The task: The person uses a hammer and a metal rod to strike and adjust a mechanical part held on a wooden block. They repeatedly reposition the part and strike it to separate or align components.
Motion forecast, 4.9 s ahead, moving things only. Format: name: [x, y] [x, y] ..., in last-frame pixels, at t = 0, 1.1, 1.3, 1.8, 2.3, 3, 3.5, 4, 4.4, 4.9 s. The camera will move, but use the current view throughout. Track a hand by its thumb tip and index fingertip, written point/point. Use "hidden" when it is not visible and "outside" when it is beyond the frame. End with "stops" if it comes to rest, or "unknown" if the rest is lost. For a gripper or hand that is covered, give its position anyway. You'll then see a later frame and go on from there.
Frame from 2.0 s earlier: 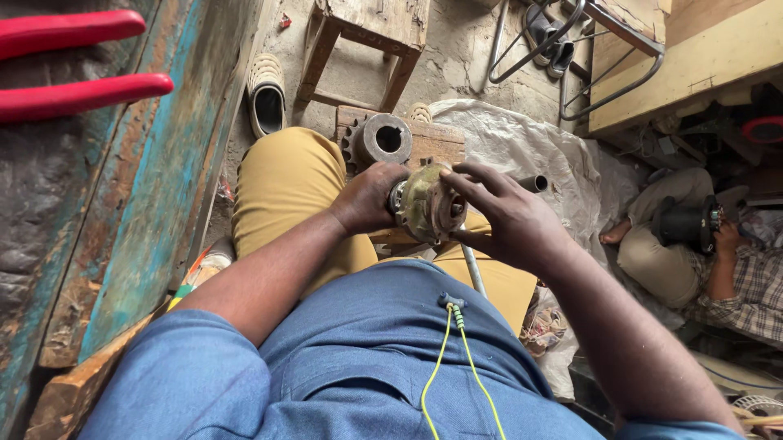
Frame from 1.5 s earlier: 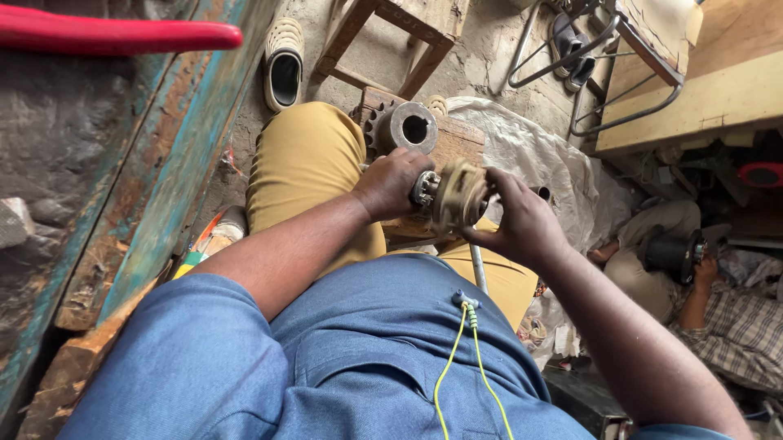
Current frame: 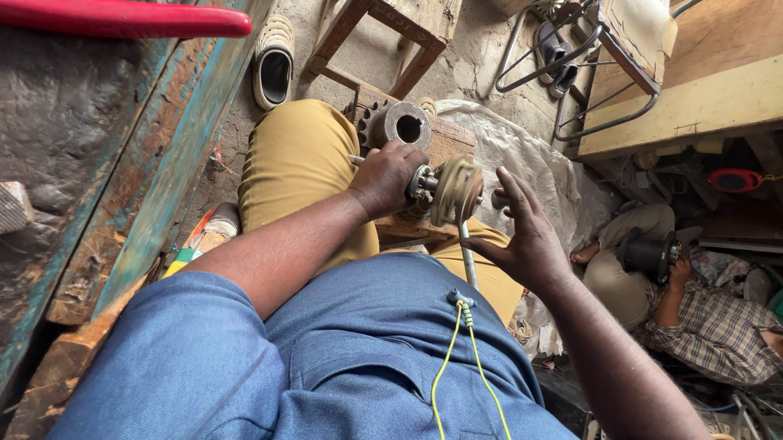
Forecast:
right hand: [467, 246]/[502, 168] [460, 238]/[489, 165] [460, 237]/[487, 163] [456, 231]/[476, 164] [457, 220]/[484, 164] [453, 228]/[476, 164] [457, 222]/[465, 182] [488, 186]/[483, 211] [481, 211]/[493, 186] [454, 240]/[489, 165]

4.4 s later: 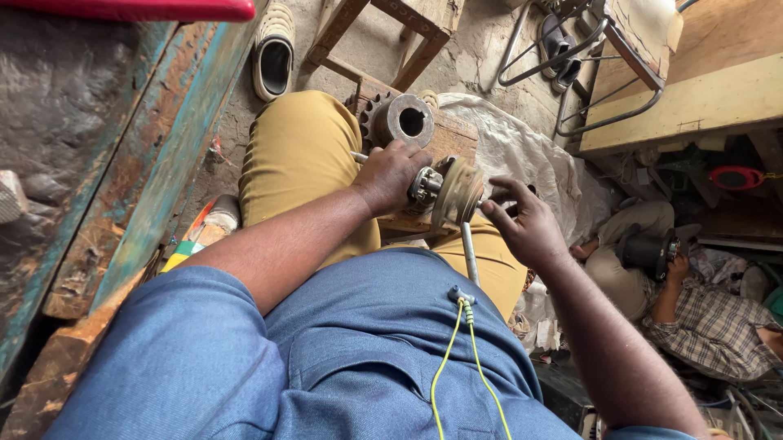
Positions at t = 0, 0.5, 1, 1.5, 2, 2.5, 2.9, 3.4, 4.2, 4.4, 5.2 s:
motor rotor with green end housing: [444, 189] [444, 190] [444, 193] [446, 192] [447, 194] [454, 205] [474, 211] [453, 189] [454, 171] [453, 171] [450, 188]
claw hammer with metal handle: [469, 248] [469, 248] [469, 248] [469, 248] [469, 248] [469, 248] [469, 248] [469, 248] [459, 235] [474, 232] [561, 255]
left hand: [413, 191]/[426, 165] [415, 192]/[426, 164] [416, 194]/[427, 165] [417, 192]/[427, 165] [418, 196]/[429, 166] [437, 224]/[446, 188] [439, 221]/[450, 175] [436, 220]/[438, 169] [427, 211]/[429, 171] [428, 207]/[430, 167] [428, 215]/[436, 171]
right hand: [483, 207]/[495, 182] [455, 236]/[492, 161] [450, 224]/[487, 162] [450, 223]/[486, 172] [442, 238]/[485, 160] [452, 243]/[486, 178] [473, 246]/[517, 184] [461, 226]/[495, 144] [451, 235]/[460, 222] [467, 232]/[468, 230] [560, 313]/[551, 287]

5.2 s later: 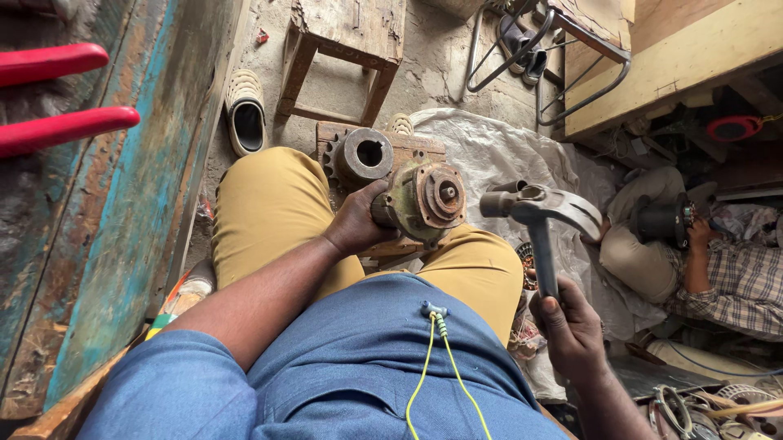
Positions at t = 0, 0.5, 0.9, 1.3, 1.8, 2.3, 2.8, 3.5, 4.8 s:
motor rotor with green end housing: [416, 203] [422, 209] [426, 214] [424, 214] [419, 201] [409, 179] [414, 196] [422, 208] [427, 216]
claw hammer with metal handle: [540, 242] [599, 262] [545, 250] [551, 253] [579, 252] [590, 246] [516, 230] [643, 254] [576, 235]
left hand: [401, 234]/[399, 190] [402, 233]/[403, 196] [405, 238]/[405, 201] [404, 238]/[403, 200] [402, 234]/[397, 193] [401, 218]/[389, 175] [402, 226]/[396, 190] [401, 232]/[399, 196] [401, 241]/[404, 202]
right hand: [546, 302]/[534, 277] [577, 305]/[569, 283] [551, 308]/[548, 280] [547, 317]/[543, 304] [545, 303]/[543, 288] [570, 305]/[574, 271] [528, 290]/[535, 252] [594, 307]/[603, 269] [565, 291]/[565, 266]

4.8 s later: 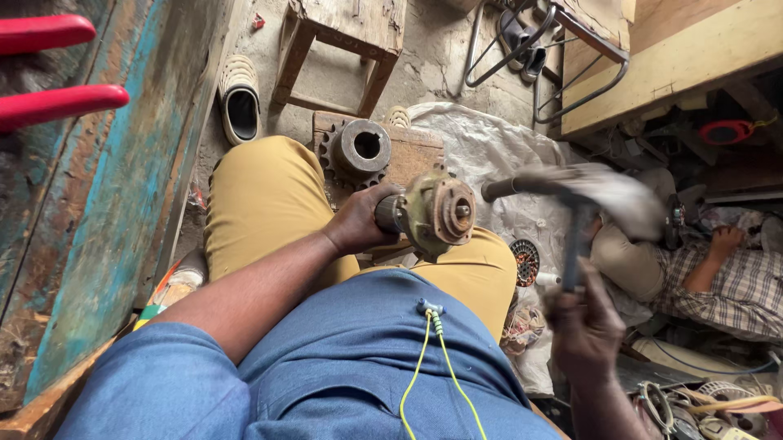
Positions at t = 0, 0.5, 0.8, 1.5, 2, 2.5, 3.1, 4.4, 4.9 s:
motor rotor with green end housing: [426, 214] [418, 214] [421, 213] [427, 218] [431, 212] [416, 177] [425, 203] [426, 212] [430, 219]
claw hammer with metal handle: [575, 238] [542, 235] [518, 240] [639, 289] [541, 241] [519, 231] [565, 238] [523, 231] [544, 247]
left hand: [399, 238]/[403, 199] [401, 237]/[402, 197] [400, 234]/[403, 197] [398, 238]/[406, 197] [404, 235]/[403, 199] [398, 217]/[379, 191] [406, 231]/[404, 188] [401, 236]/[407, 198] [405, 238]/[408, 200]
right hand: [564, 294]/[565, 269] [535, 295]/[548, 257] [521, 296]/[535, 260] [562, 309]/[578, 273] [535, 291]/[539, 258] [522, 281]/[520, 255] [559, 297]/[562, 262] [545, 289]/[549, 261] [541, 308]/[558, 267]

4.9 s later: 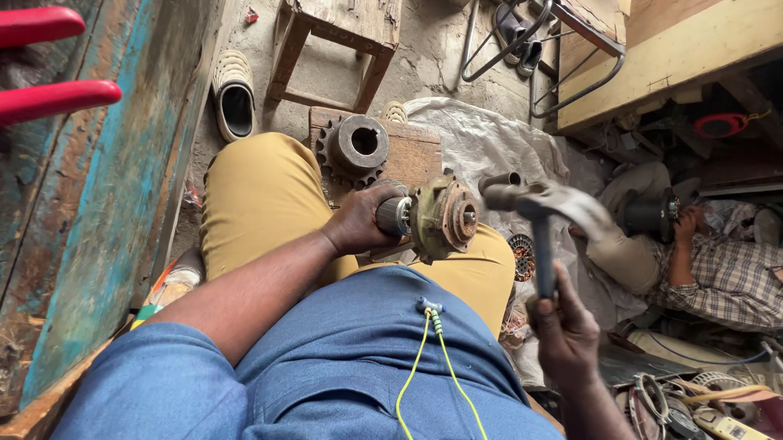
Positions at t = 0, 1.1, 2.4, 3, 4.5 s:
motor rotor with green end housing: [428, 218] [430, 212] [432, 230] [426, 211] [422, 197]
claw hammer with metal handle: [542, 247] [512, 267] [573, 249] [623, 259] [519, 248]
right hand: [539, 308]/[556, 267] [525, 320]/[536, 281] [566, 307]/[578, 267] [585, 308]/[568, 296] [529, 307]/[535, 270]

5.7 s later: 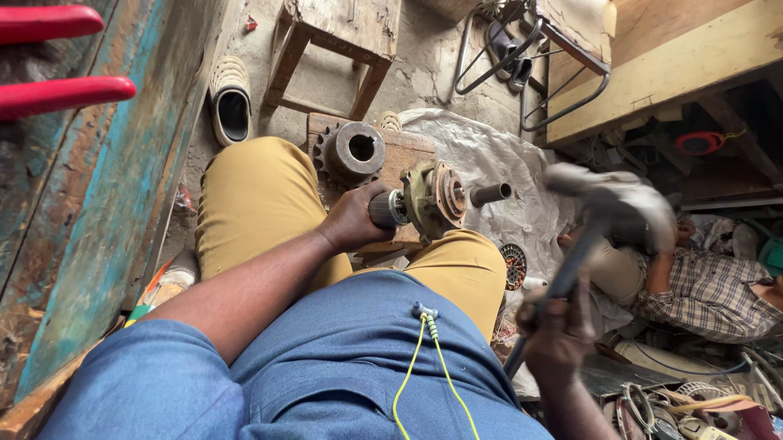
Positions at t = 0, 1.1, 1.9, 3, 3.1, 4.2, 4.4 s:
motor rotor with green end housing: [421, 202] [422, 207] [415, 212] [416, 201] [420, 202] [428, 220] [428, 219]
claw hammer with metal handle: [580, 251] [552, 242] [505, 241] [515, 239] [520, 239] [564, 252] [587, 255]
left hand: [394, 230]/[393, 200] [394, 235]/[396, 201] [390, 238]/[391, 206] [383, 231]/[378, 196] [386, 230]/[382, 196] [398, 241]/[398, 208] [397, 241]/[398, 209]
right hand: [561, 306]/[580, 269] [552, 296]/[572, 257] [514, 286]/[516, 250] [522, 288]/[523, 254] [527, 291]/[525, 255] [556, 323]/[573, 281] [568, 321]/[589, 280]

